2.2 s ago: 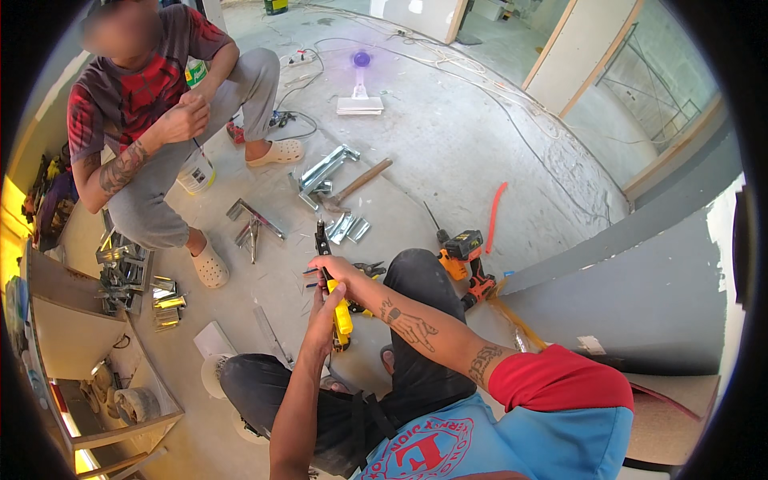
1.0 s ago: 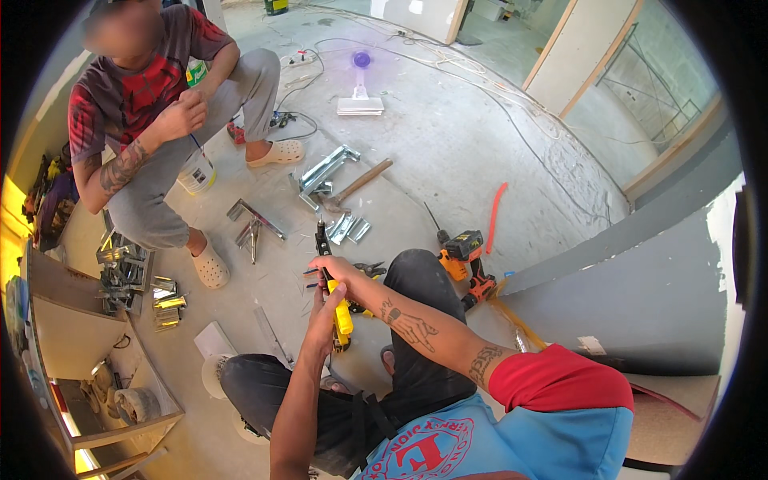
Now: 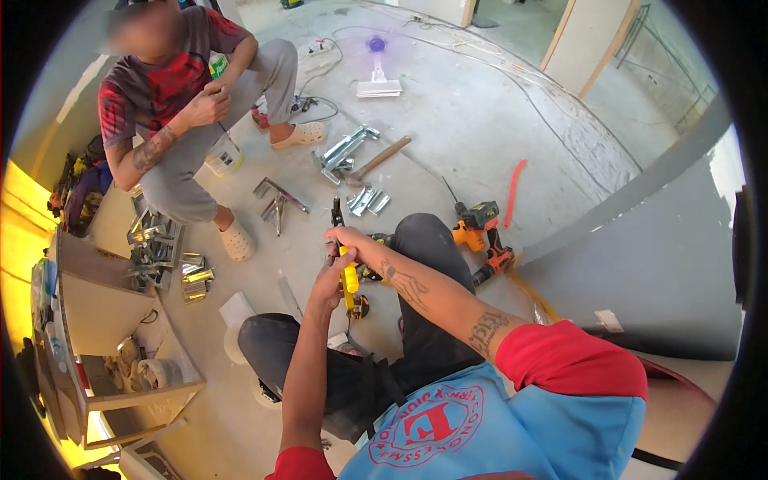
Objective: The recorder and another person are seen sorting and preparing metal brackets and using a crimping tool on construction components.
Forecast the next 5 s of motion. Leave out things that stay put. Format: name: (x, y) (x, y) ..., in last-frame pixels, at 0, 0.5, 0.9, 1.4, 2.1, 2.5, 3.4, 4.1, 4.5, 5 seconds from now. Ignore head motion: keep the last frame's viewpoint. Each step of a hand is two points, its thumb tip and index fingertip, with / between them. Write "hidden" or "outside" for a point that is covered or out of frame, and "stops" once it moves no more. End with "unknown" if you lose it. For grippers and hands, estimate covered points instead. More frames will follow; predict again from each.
black hand riveter with yellow handles: (343, 248) (333, 252) (340, 254) (330, 278) (350, 266) (354, 259) (361, 244) stops
left hand: (350, 250)/(342, 248) (313, 250)/(340, 253) (315, 254)/(348, 256) (311, 264)/(338, 261) (324, 253)/(348, 252) (325, 247)/(352, 245) (341, 248)/(351, 251) (361, 281)/(355, 278) (359, 293)/(357, 286) (384, 320)/(366, 306)
right hand: (324, 232)/(327, 238) (315, 236)/(320, 241) (316, 239)/(319, 248) (311, 268)/(323, 266) (324, 251)/(322, 248) (325, 244)/(326, 242) (342, 224)/(346, 230) stops

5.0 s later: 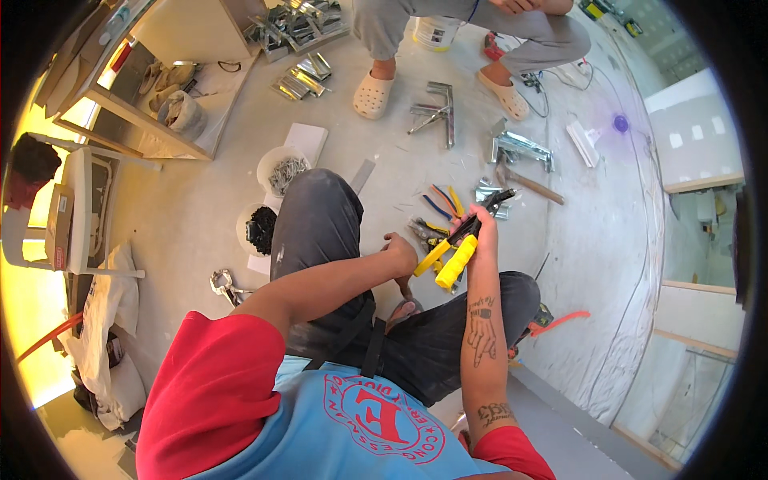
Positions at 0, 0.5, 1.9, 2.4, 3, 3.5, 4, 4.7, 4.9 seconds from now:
left hand: (404, 289)/(402, 261) (432, 274)/(411, 255) unknown

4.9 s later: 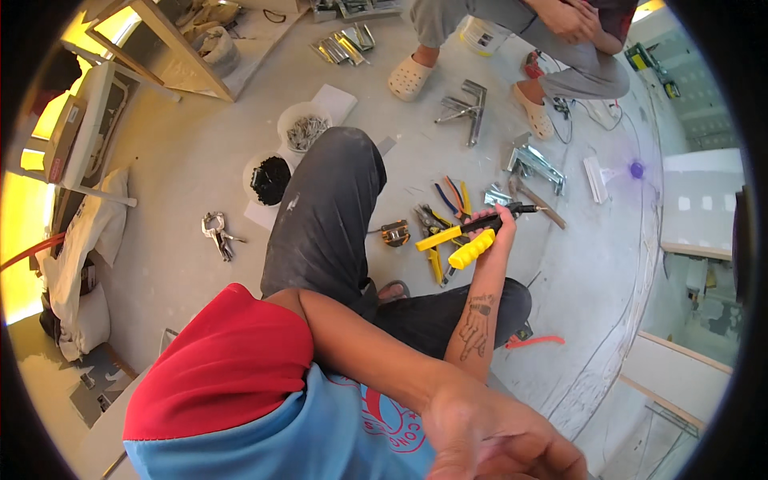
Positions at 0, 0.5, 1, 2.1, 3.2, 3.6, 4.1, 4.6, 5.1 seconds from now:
black hand riveter with yellow handles: (484, 223) (480, 221) (481, 223) (471, 221) (529, 366) (525, 363) (516, 370) (516, 378) (516, 331)
left hand: outside (414, 468)/outside (521, 270)/(533, 377) (445, 139)/(452, 159) (465, 284)/(463, 261) (461, 277)/(458, 263) (431, 260)/(426, 278) (437, 270)/(434, 289) (467, 240)/(466, 264)
right hand: (501, 202)/(496, 209) (498, 200)/(493, 207) (498, 204)/(494, 213) (483, 199)/(479, 204) (555, 371)/(558, 341) (547, 370)/(550, 337) (538, 381)/(542, 340) (534, 396)/(541, 346) (535, 332)/(537, 298)

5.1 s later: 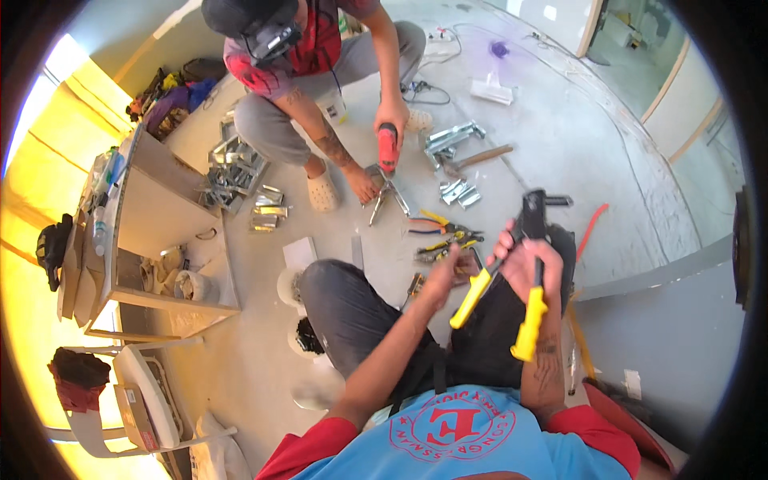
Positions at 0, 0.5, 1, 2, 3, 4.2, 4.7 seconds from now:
black hand riveter with yellow handles: (524, 256) (461, 261) (463, 263) (461, 265) (467, 264) (510, 254) (466, 259)
left hand: (453, 242)/(474, 254) (471, 231)/(475, 249) (476, 240)/(468, 251) (472, 242)/(459, 255) (478, 240)/(459, 255) (491, 236)/(472, 252) (479, 240)/(458, 257)
right hand: (534, 241)/(513, 223) (451, 238)/(450, 245) (449, 254)/(442, 256) (448, 256)/(443, 264) (462, 241)/(454, 255) (491, 241)/(476, 243) (456, 248)/(453, 251)

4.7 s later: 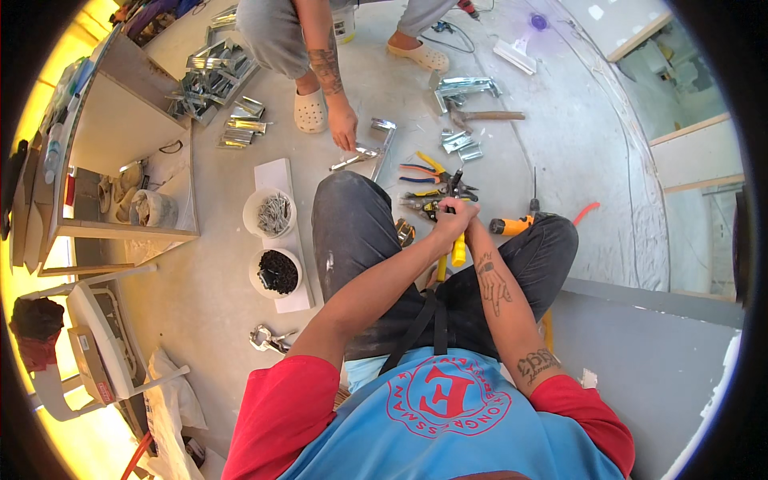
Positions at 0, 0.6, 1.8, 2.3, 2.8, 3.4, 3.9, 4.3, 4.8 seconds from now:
black hand riveter with yellow handles: (456, 220) (458, 218) (440, 200) (435, 189) (424, 173) (411, 182) (411, 186) (403, 184) (399, 189)
left hand: (478, 206)/(447, 215) (477, 205)/(452, 208) (439, 218)/(443, 189) (432, 217)/(432, 177) (444, 196)/(402, 181) (427, 199)/(385, 189) (428, 204)/(386, 194) (413, 191)/(395, 183) (410, 198)/(414, 199)
right hand: (447, 205)/(443, 208) (448, 204)/(445, 208) (447, 174)/(442, 179) (449, 168)/(455, 176) (409, 154)/(405, 161) (390, 168)/(391, 174) (391, 168)/(392, 175) (380, 172)/(391, 182) (376, 180)/(389, 186)

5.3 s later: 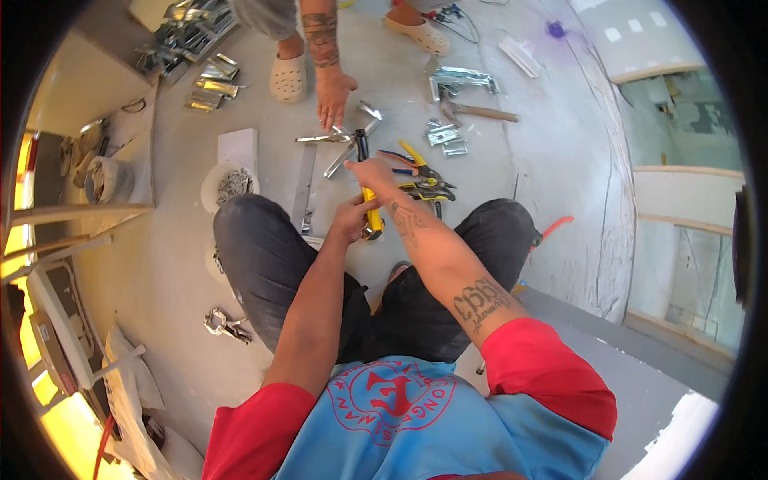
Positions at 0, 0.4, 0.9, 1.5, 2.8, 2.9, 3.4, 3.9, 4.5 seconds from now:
black hand riveter with yellow handles: (367, 180) (367, 180) (368, 174) (365, 183) (366, 177) (364, 179) (397, 169) (374, 174) (369, 177)
left hand: (378, 196)/(380, 193) (361, 188)/(371, 189) (358, 188)/(370, 197) (347, 180)/(370, 191) (377, 199)/(364, 203) (377, 199)/(362, 203) (371, 182)/(387, 192) (360, 182)/(375, 196) (389, 197)/(392, 196)
right hand: (347, 162)/(361, 173) (349, 161)/(361, 168) (337, 134)/(345, 146) (345, 172)/(355, 175) (344, 169)/(360, 173) (345, 168)/(362, 174) (360, 159)/(371, 169) (351, 164)/(361, 169) (348, 172)/(358, 172)

